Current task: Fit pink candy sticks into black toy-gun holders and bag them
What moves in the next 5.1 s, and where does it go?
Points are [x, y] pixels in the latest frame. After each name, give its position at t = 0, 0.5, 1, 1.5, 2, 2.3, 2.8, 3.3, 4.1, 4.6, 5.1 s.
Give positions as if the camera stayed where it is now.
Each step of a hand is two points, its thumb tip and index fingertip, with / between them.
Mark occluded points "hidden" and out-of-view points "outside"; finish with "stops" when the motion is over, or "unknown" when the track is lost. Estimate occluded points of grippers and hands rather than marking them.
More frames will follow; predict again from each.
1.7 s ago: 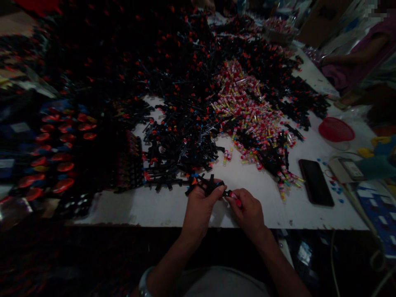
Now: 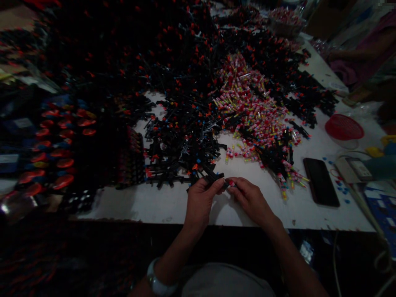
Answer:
black toy gun: hidden hidden hidden hidden [242, 149] [215, 177] [213, 166] [209, 174] [210, 180] hidden hidden
left hand: [223, 179]/[222, 181] [230, 182]/[228, 178] [228, 180]/[229, 179] [229, 176]/[228, 161] [219, 167]/[227, 173] [218, 176]/[216, 174] [211, 173]/[214, 170] [218, 181]/[216, 178] [222, 186]/[218, 185] [215, 185]/[212, 178] [198, 187]/[186, 180]
right hand: [231, 188]/[224, 184] [242, 190]/[236, 180] [257, 138]/[257, 135] [255, 142]/[258, 144] [247, 150]/[245, 148] [231, 178]/[222, 174] [235, 217]/[223, 214] [232, 194]/[231, 191] [233, 194]/[227, 190] [269, 181]/[269, 174] [227, 151]/[229, 150]

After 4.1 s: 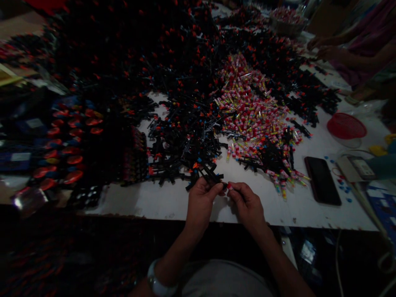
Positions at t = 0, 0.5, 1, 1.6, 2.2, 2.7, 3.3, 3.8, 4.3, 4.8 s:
black toy gun: hidden hidden [190, 177] [192, 183] [195, 179] [199, 180] [198, 181] [199, 181] [198, 181] [204, 179]
pink candy stick: hidden hidden hidden [213, 169] [222, 185] [222, 185] [218, 190] [218, 190] stops
left hand: [223, 184]/[219, 183] [215, 182]/[213, 175] [199, 185]/[187, 178] [194, 190]/[195, 181] [204, 180]/[202, 175] [212, 181]/[206, 177] [209, 183]/[202, 181] [208, 181]/[203, 181] [207, 180]/[202, 180] [213, 181]/[209, 181]
right hand: [233, 192]/[228, 188] [269, 179]/[269, 172] [228, 150]/[229, 149] [214, 170]/[215, 167] [221, 186]/[219, 182] [223, 188]/[220, 184] [219, 193]/[216, 191] [221, 195]/[215, 187] [211, 196]/[216, 184] [220, 192]/[223, 189]

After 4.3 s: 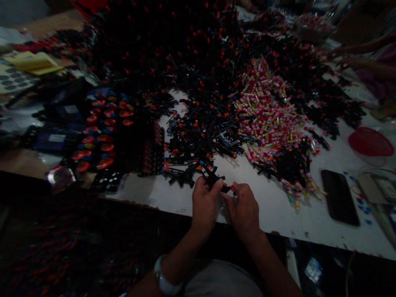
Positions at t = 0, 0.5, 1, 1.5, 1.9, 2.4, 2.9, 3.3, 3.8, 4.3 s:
black toy gun: hidden hidden hidden hidden hidden [218, 175] [227, 189] [221, 184] [216, 179] [219, 175]
handful of pink candy sticks: hidden hidden hidden hidden [242, 159] [242, 159] [242, 159] [237, 157] [233, 164] [246, 195]
left hand: [222, 179]/[216, 178] [228, 181]/[223, 180] [232, 157]/[237, 142] [224, 152]/[231, 142] [221, 160]/[229, 149] [212, 172]/[211, 166] [229, 183]/[225, 179] [225, 182]/[223, 178] [222, 176]/[220, 173] [230, 183]/[227, 179]
right hand: [224, 196]/[230, 184] [233, 192]/[235, 190] [253, 166]/[256, 154] [287, 164]/[282, 159] [251, 165]/[245, 154] [247, 171]/[246, 168] [252, 160]/[245, 153] [242, 156]/[237, 153] [233, 166]/[231, 163] [236, 193]/[236, 190]

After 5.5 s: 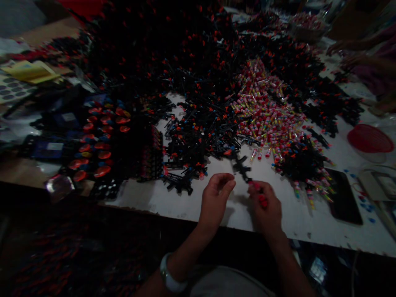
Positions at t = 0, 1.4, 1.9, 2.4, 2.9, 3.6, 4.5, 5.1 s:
black toy gun: [179, 184] [179, 184] [179, 184] [179, 184] [179, 184] [186, 196] [205, 191] [204, 192]
handful of pink candy sticks: [260, 196] [250, 198] [249, 200] [250, 202] [250, 201] [225, 206] [232, 199] [235, 202]
left hand: [230, 181]/[228, 176] [226, 183]/[227, 180] [234, 186]/[233, 184] [234, 185]/[233, 183] [234, 187]/[232, 188] [173, 202]/[185, 185] [213, 191]/[211, 189] [212, 188]/[211, 191]
right hand: [256, 190]/[255, 185] [240, 194]/[240, 184] [239, 197]/[240, 194] [239, 198]/[239, 198] [238, 196]/[239, 197] [224, 197]/[221, 187] [223, 199]/[224, 193] [230, 200]/[224, 195]

